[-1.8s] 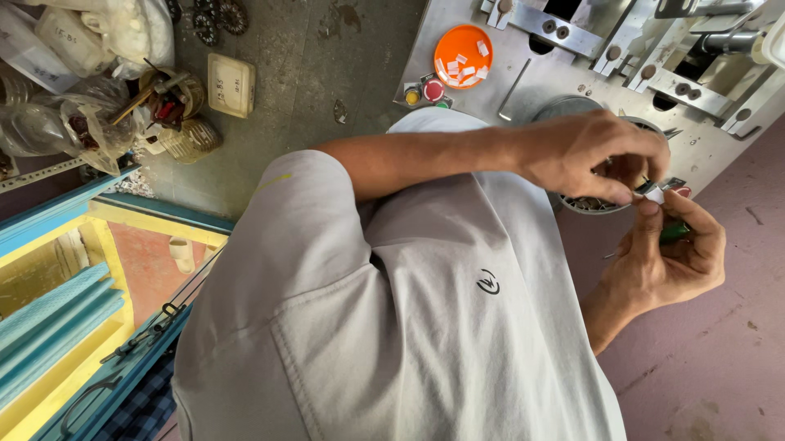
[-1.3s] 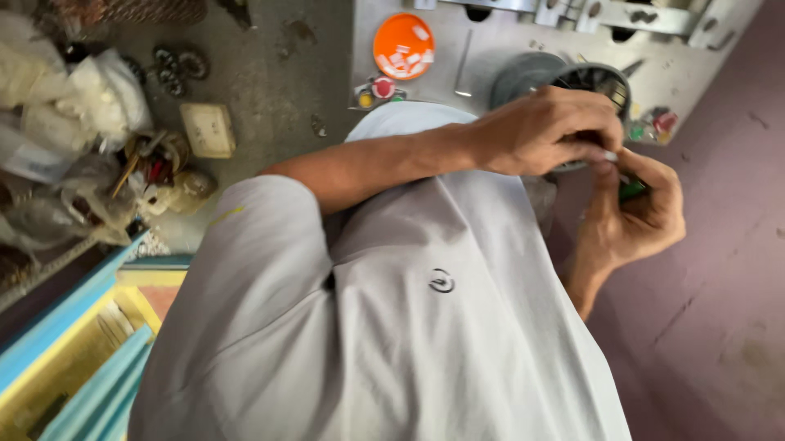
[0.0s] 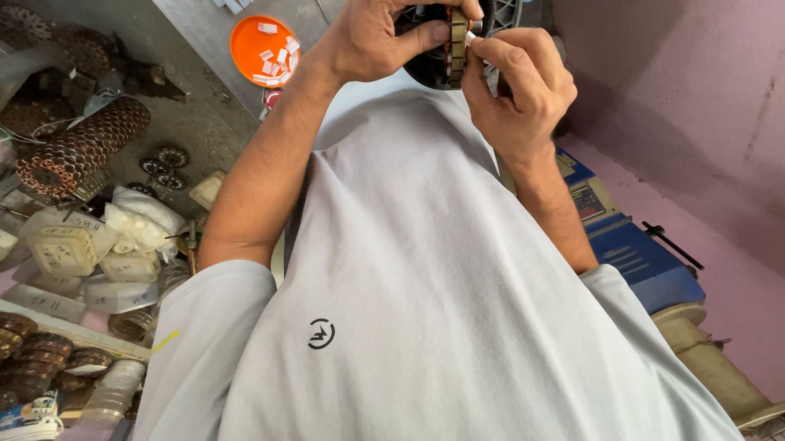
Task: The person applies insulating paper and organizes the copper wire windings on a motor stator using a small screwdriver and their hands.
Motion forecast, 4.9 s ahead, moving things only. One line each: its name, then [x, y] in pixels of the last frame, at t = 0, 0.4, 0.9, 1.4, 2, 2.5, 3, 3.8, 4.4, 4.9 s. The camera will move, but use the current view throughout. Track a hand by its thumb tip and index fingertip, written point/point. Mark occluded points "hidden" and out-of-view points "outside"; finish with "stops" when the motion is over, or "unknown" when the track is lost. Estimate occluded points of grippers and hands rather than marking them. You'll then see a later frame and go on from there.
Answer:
green-handled screwdriver: hidden [509, 68] [521, 24] [513, 25] [551, 38] [533, 66] [497, 103] [529, 25] [518, 18] outside
copper-wound motor stator: [456, 43] [451, 50] [439, 53] [425, 55] [445, 35] [460, 44] [467, 60] [465, 83] [480, 91] [429, 58]
left hand: [449, 34]/[466, 17] [451, 40]/[466, 26] [450, 56]/[474, 3] [441, 46]/[458, 12] [459, 91]/outside [463, 89]/[458, 14] [447, 53]/[456, 35] [453, 56]/[468, 18] [467, 33]/outside [293, 27]/[278, 20]
right hand: [470, 43]/[478, 44] [474, 55]/[473, 47] [464, 42]/[475, 26] [475, 37]/[485, 20] [531, 34]/[594, 7] [500, 55]/[580, 56] [480, 79]/[509, 114] [498, 26]/[550, 14] [490, 19]/[527, 16] outside

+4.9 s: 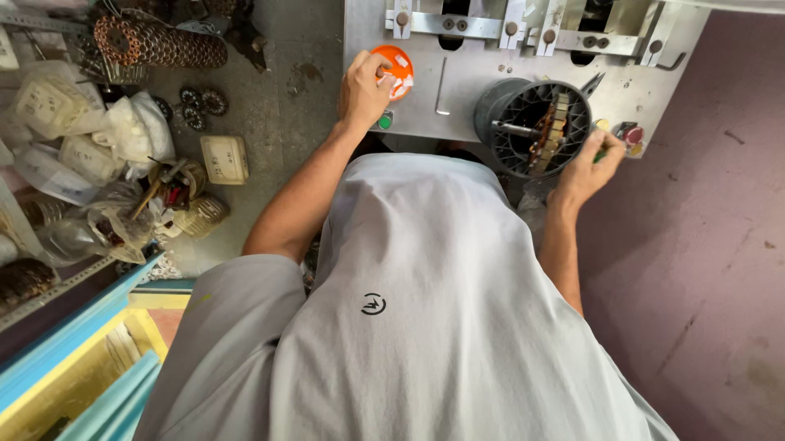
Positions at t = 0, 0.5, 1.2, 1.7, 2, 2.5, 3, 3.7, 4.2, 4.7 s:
green-handled screwdriver: [601, 153] hidden hidden [517, 194] [514, 203] [546, 177] [533, 170] [548, 157] [555, 158] [561, 148]
copper-wound motor stator: [548, 132] [548, 132] [548, 132] [548, 132] [548, 132] [528, 129] [531, 113] [512, 119] [506, 124] [504, 125]
white insulating paper piece: hidden hidden hidden hidden [484, 156] [530, 137] [532, 129] [522, 132] hidden hidden
left hand: [397, 72]/[391, 61] [407, 71]/[408, 66] [406, 82]/[403, 74] [443, 102]/[448, 100] [484, 161]/[497, 124] [505, 130]/[538, 106] [507, 130]/[536, 113] [502, 129]/[526, 113] [498, 131]/[529, 115] [490, 135]/[534, 110]
right hand: [607, 135]/[603, 132] [588, 164]/[563, 153] [578, 152]/[561, 141] [508, 161]/[521, 147] [479, 165]/[494, 154] [531, 143]/[540, 138] [530, 136]/[540, 134] [525, 141]/[528, 135] [517, 145]/[526, 139] [515, 135]/[527, 132]

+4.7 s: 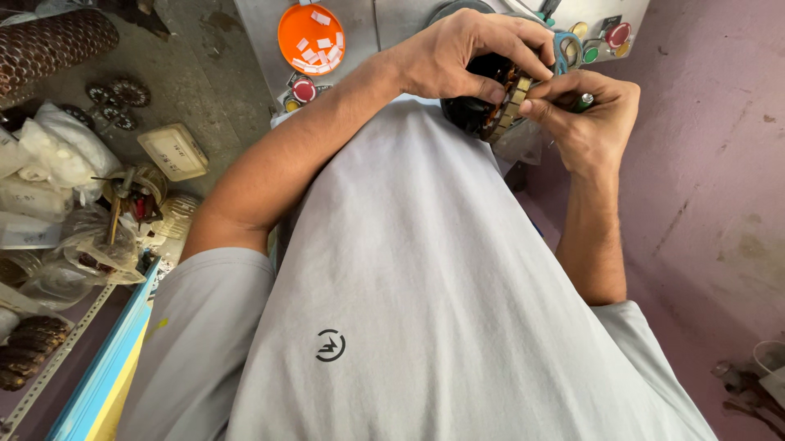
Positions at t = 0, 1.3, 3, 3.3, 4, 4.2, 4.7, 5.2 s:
green-handled screwdriver: [579, 103] [578, 102] [564, 137] [595, 106] [570, 129] [695, 196] [669, 371] [579, 159]
copper-wound motor stator: [509, 100] [507, 78] [524, 98] [530, 99] [550, 103] [558, 75] stops
left hand: [496, 116]/[546, 79] outside [505, 81]/[494, 78] unknown
right hand: [519, 97]/[535, 92] [557, 100]/[591, 65] [552, 116]/[577, 149] [579, 94]/[631, 95] [563, 99]/[587, 109] [667, 177]/[703, 202] [660, 376]/[659, 373] [565, 141]/[559, 122]

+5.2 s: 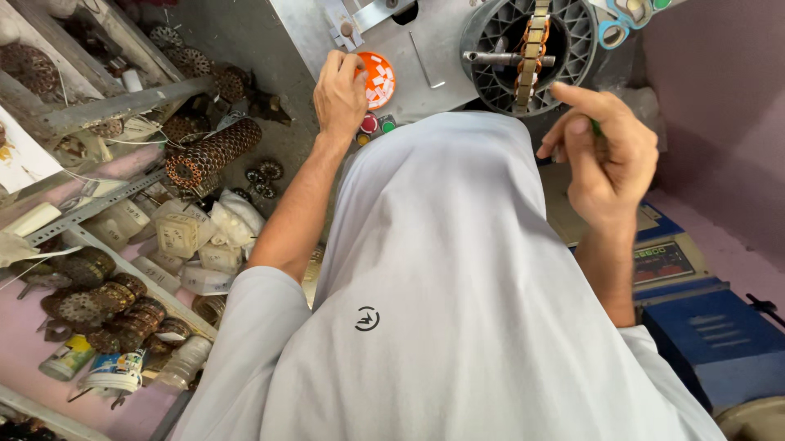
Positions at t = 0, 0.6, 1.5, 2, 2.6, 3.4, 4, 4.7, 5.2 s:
green-handled screwdriver: [596, 127] [575, 128] [544, 129] [577, 116] [566, 111] [557, 116] [553, 110] [574, 74] [566, 82]
copper-wound motor stator: [532, 58] [532, 58] [532, 58] [530, 59] [524, 77] [521, 79] [522, 94] [519, 95] [509, 87]
white insulating paper piece: hidden hidden [507, 104] [550, 76] [541, 73] [536, 77] [531, 81] hidden hidden
left hand: [366, 71]/[362, 62] [369, 62]/[366, 60] [496, 105]/[499, 95] [512, 65]/[533, 16] [515, 85]/[536, 52] [513, 86]/[528, 60] [515, 81]/[512, 88] [515, 90]/[518, 86] [505, 84]/[528, 58]
right hand: [578, 113]/[561, 95] [523, 108]/[503, 92] [515, 105]/[516, 99] [555, 80]/[564, 76] [542, 80]/[551, 74] [537, 82]/[546, 80] [540, 89]/[535, 80] [521, 78]/[535, 72] [548, 89]/[558, 64]

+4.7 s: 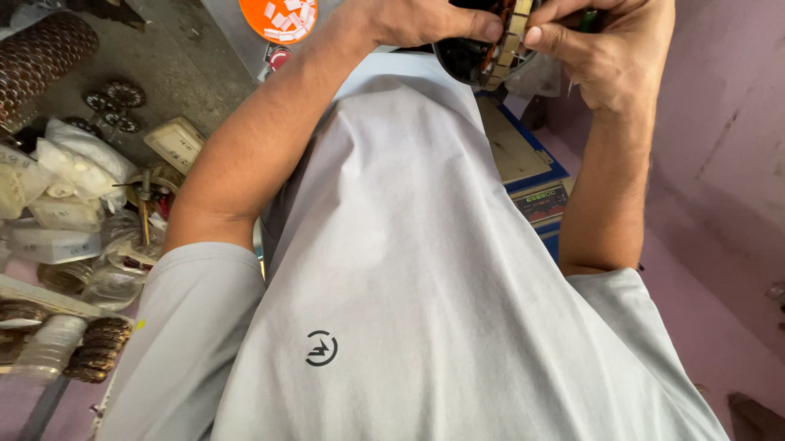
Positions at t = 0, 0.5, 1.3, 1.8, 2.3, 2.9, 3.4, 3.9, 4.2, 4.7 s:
green-handled screwdriver: [586, 25] [560, 27] [617, 53] [570, 97] [602, 48] [645, 61] [681, 71] [463, 66] [469, 74] [487, 95]
copper-wound motor stator: [509, 39] [506, 32] [523, 26] [519, 31] [520, 41] [523, 40] [508, 1] stops
left hand: [503, 32]/[501, 24] [497, 25]/outside [502, 76]/outside [507, 9]/[482, 8] [503, 24]/[493, 13] [514, 24]/[512, 11] outside outside outside [382, 30]/outside
right hand: [521, 21]/[540, 15] [536, 32]/[558, 3] [604, 43]/[666, 42] [548, 77]/[587, 112] [577, 28]/[600, 63] outside/[608, 16] [724, 22]/[709, 6] outside outside/[541, 3] [439, 86]/[456, 54]

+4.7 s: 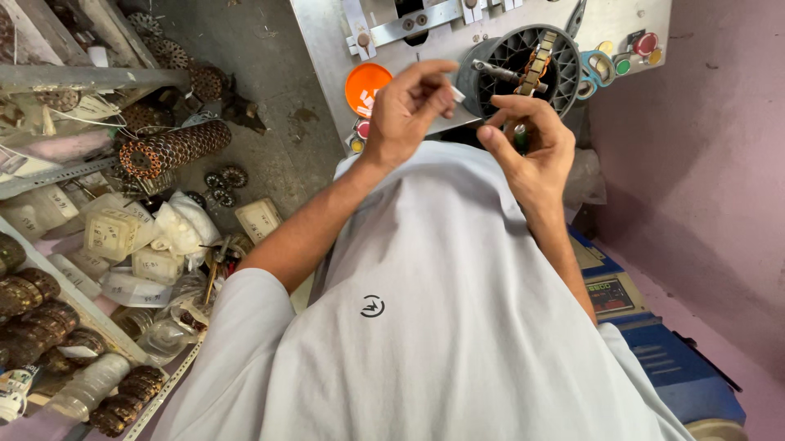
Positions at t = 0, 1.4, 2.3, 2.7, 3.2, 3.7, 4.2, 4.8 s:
green-handled screwdriver: [521, 138] [572, 147] [564, 140] [582, 125] [586, 110] [586, 107] [601, 138] [567, 138]
copper-wound motor stator: [534, 74] [536, 120] [532, 121] [530, 122] [522, 121] [528, 119] stops
white insulating paper piece: [456, 94] [550, 118] [547, 109] hidden hidden hidden hidden hidden
left hand: [449, 96]/[453, 77] [538, 122]/[556, 98] [529, 117]/[545, 103] [524, 123]/[544, 102] [521, 127]/[543, 98] [513, 137]/[526, 88] [519, 156]/[546, 74] [523, 115]/[537, 95]
right hand: [486, 132]/[499, 111] [549, 122]/[563, 120] [551, 126]/[551, 118] [544, 127]/[552, 121] [538, 119]/[547, 112] [567, 114]/[602, 85] [583, 123]/[635, 127] [555, 126]/[579, 149]

